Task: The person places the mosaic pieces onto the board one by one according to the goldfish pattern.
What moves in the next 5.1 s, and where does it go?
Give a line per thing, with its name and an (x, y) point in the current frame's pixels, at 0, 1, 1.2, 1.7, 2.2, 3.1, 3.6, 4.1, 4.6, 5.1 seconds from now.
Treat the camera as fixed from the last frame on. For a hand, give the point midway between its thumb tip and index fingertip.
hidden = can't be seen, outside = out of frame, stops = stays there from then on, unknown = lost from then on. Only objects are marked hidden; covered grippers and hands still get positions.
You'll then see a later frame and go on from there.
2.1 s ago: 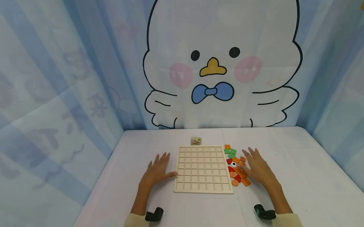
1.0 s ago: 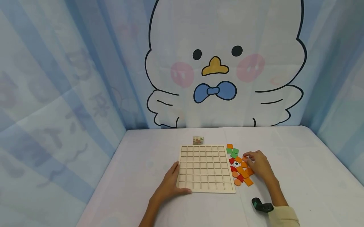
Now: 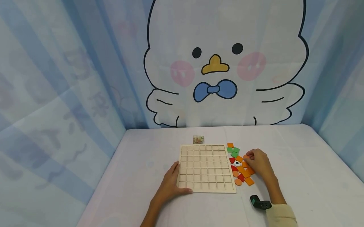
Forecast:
round orange mosaic piece: (246, 157) (222, 155) (212, 157) (197, 158) (188, 158) (184, 158) stops
right hand: (246, 157) (222, 155) (211, 156) (196, 158) (188, 158) (184, 157) stops

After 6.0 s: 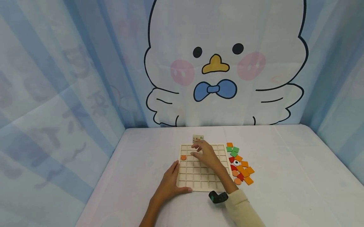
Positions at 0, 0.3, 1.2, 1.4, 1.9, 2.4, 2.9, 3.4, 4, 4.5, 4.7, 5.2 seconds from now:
round orange mosaic piece: (235, 173) (235, 173) (235, 173) (235, 173) (235, 173) (235, 173) (235, 172) (234, 169) (223, 170) (209, 171) (204, 171) (192, 171)
right hand: (193, 150) (201, 146) (231, 158) (234, 167) (235, 172) (236, 173) (236, 172) (234, 169) (224, 169) (209, 170) (204, 171) (192, 171)

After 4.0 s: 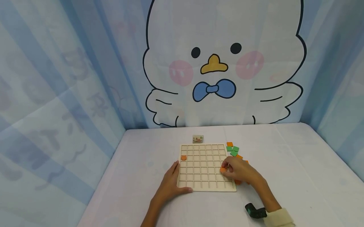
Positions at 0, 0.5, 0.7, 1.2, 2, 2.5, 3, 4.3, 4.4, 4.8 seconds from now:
round orange mosaic piece: (223, 170) (209, 170) (204, 171) (192, 171) (184, 169) stops
right hand: (224, 169) (209, 170) (204, 171) (192, 171) (185, 169) (184, 168) (184, 169) (196, 165) (199, 164) (213, 166)

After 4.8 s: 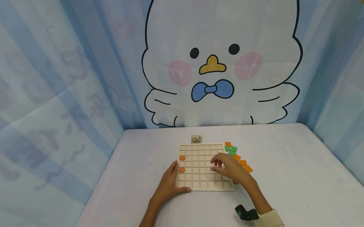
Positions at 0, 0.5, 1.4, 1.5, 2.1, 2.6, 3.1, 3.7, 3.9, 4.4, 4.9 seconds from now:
round orange mosaic piece: (236, 182) (236, 182) (236, 180) (236, 179) (235, 177) (224, 174) (209, 173) (193, 175) (190, 175) stops
right hand: (212, 166) (233, 174) (236, 179) (236, 179) (233, 177) (224, 173) (208, 173) (193, 174) (190, 174) stops

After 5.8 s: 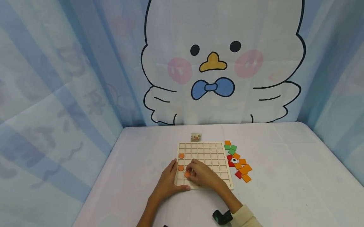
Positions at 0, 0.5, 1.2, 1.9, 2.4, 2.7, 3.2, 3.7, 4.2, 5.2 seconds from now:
right hand: (188, 174) (194, 166) (215, 161) (231, 161) (238, 158) (238, 157) (239, 156) (233, 155) stops

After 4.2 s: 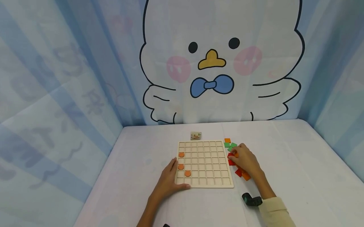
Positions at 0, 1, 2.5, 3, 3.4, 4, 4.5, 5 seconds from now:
red quarter-circle mosaic piece: (230, 155) (232, 155) (231, 155) (220, 153) (213, 154) (202, 155) (197, 154) (195, 154)
right hand: (231, 155) (231, 155) (231, 155) (220, 153) (213, 154) (202, 154) (197, 154) (195, 154)

